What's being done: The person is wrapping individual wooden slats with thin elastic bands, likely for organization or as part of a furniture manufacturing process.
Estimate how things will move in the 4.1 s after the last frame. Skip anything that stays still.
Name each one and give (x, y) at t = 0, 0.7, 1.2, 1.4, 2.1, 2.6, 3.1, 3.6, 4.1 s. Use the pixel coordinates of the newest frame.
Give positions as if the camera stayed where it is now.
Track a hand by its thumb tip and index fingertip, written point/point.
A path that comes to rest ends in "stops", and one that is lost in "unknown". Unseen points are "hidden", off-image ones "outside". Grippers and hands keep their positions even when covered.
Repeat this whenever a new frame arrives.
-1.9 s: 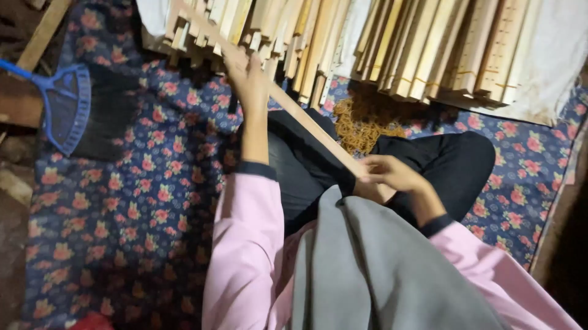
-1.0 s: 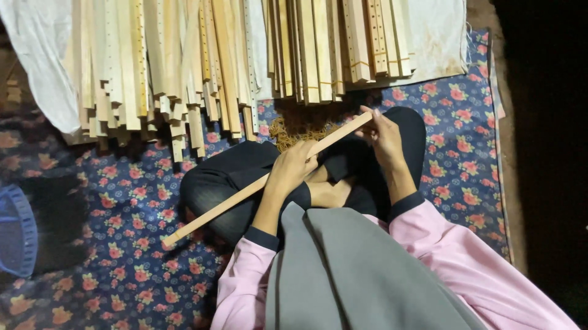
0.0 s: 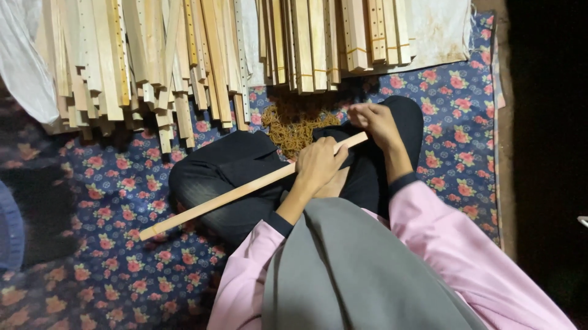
tan wooden slat bundle: (254, 186) (256, 183) (258, 186) (260, 187) (257, 186) (259, 192) (258, 195) (257, 197) (243, 194)
yellow rubber band: hidden hidden (354, 113) (378, 129) (354, 156) (359, 142) (365, 156) (366, 159) hidden
left hand: (347, 148)/(331, 151) (348, 151)/(335, 154) (346, 151)/(338, 151) (346, 148)/(340, 150) (336, 136)/(336, 139) (341, 150)/(340, 154) (349, 163)/(344, 165) (351, 164)/(349, 164) (350, 172)/(337, 160)
right hand: (355, 106)/(350, 106) (330, 101)/(333, 99) (362, 117)/(360, 102) (381, 124)/(382, 112) (380, 193)/(365, 203) (386, 135)/(375, 128) (370, 168)/(363, 150) (363, 173)/(360, 158) (352, 187)/(351, 174)

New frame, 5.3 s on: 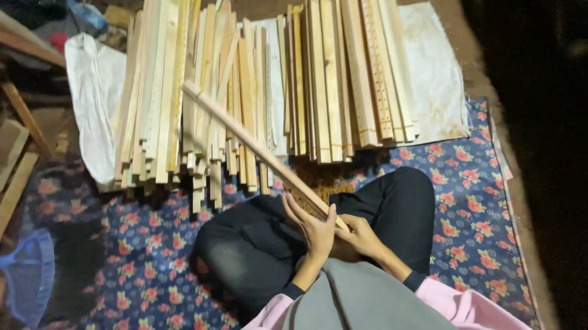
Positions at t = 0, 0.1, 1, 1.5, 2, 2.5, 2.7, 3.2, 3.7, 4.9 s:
tan wooden slat bundle: (266, 156) (279, 132) (343, 45) (341, 66) (339, 66) (333, 67) (312, 83) stops
plain wooden slat: hidden hidden hidden hidden hidden hidden hidden hidden (196, 110) (210, 129)
left hand: (335, 206)/(291, 194) (336, 191)/(308, 178) (353, 104)/(337, 87) (347, 133)/(340, 124) (345, 147)/(340, 127) (343, 147)/(337, 127) (342, 146)/(335, 126) (304, 169)/(299, 155) (195, 176)/(179, 174) (221, 171)/(230, 179)
right hand: (335, 233)/(332, 226) (331, 217)/(332, 203) (346, 125)/(350, 113) (364, 132)/(379, 115) (349, 139)/(355, 121) (347, 140)/(349, 122) (345, 142)/(348, 121) (301, 166)/(297, 162) (196, 174)/(195, 172) (217, 146)/(220, 143)

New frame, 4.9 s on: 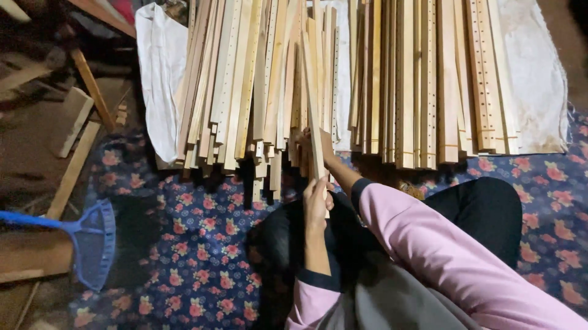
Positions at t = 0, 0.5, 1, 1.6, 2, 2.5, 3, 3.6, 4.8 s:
plain wooden slat: (315, 124) (312, 130) (322, 137) (337, 141) hidden hidden hidden hidden hidden
pale perforated wooden slats: (334, 92) (337, 92) (335, 105) (346, 132) (328, 140) (338, 143) (367, 192) (326, 234) (312, 245)
left hand: (323, 172)/(331, 182) (319, 178)/(317, 173) (326, 184)/(325, 177) (350, 195)/(344, 182) (348, 187)/(340, 187) (340, 224)/(337, 213) (298, 249)/(299, 245) (340, 236)/(338, 218) (427, 229)/(404, 224)
right hand: (300, 139)/(303, 136) (320, 153)/(331, 147) (333, 162)/(333, 160) (354, 206)/(353, 188) (349, 213)/(350, 197) (368, 177)/(365, 167) (461, 163)/(469, 150) (426, 208)/(463, 201) (443, 212)/(443, 201)

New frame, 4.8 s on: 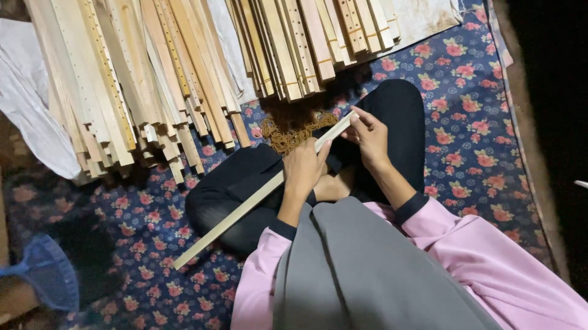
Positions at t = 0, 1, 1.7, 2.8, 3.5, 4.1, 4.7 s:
pale perforated wooden slats: (266, 191) (274, 191) (267, 193) (267, 186) (273, 197) (271, 201) (273, 202)
yellow rubber band: hidden hidden (353, 126) (345, 141) (358, 142) (363, 151) (365, 153)
left hand: (331, 144)/(317, 145) (336, 154)/(325, 161) (331, 153)/(320, 160) (318, 136)/(314, 144) (334, 157)/(326, 160) (340, 163)/(330, 169) (342, 164)/(333, 171)
right hand: (352, 119)/(353, 107) (302, 114)/(302, 114) (358, 111)/(350, 107) (384, 156)/(371, 134) (389, 129)/(375, 114) (368, 156)/(362, 144) (367, 167)/(361, 150)

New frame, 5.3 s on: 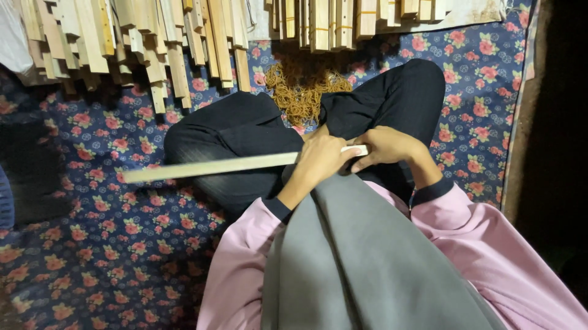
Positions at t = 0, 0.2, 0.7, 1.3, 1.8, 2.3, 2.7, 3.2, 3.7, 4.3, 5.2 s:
pale perforated wooden slats: (245, 164) (221, 96) (303, 38) (293, 111) (265, 134) (246, 143) (243, 160) (247, 160) (244, 161) (246, 158) (249, 158)
yellow rubber band: hidden hidden hidden hidden hidden hidden hidden hidden (359, 84) (348, 109) (348, 105)
left hand: (359, 150)/(342, 154) (351, 129)/(334, 102) (319, 74)/(298, 57) (254, 147)/(255, 128) (247, 158)/(244, 140) (335, 109)/(327, 94) (339, 129)/(322, 130) (344, 132)/(326, 133) (337, 127)/(323, 125) (333, 123)/(322, 111) (331, 119)/(316, 111)
right hand: (355, 172)/(358, 158) (338, 151)/(341, 142) (292, 154)/(294, 128) (423, 44)/(426, 26) (382, 73)/(388, 62) (363, 82)/(367, 70) (367, 69)/(358, 69) (329, 72)/(329, 68) (360, 80)/(368, 69) (346, 126)/(346, 90) (371, 96)/(370, 84)

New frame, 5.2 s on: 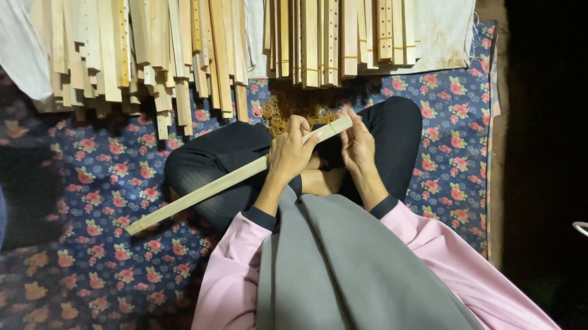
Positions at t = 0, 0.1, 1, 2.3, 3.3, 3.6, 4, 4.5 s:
pale perforated wooden slats: (240, 175) (239, 176) (233, 180) outside outside stops
yellow rubber band: (333, 128) (334, 130) (340, 149) hidden hidden hidden hidden hidden
brownish wooden slat: (239, 62) (239, 62) (239, 62) (239, 62) (239, 62) (239, 62) (197, 7) (203, 5)
left hand: (317, 137)/(304, 130) (318, 138)/(305, 130) (325, 152)/(315, 144) (396, 26)/outside (290, 86)/(287, 76) (244, 104)/(238, 97) (233, 91)/(232, 88) (241, 89)/(241, 88)
right hand: (353, 121)/(352, 111) (359, 118)/(354, 109) (340, 162)/(333, 148) (379, 50)/(386, 34) (295, 94)/(289, 86) (247, 108)/(248, 104) (220, 89)/(228, 78) (223, 100)/(229, 91)

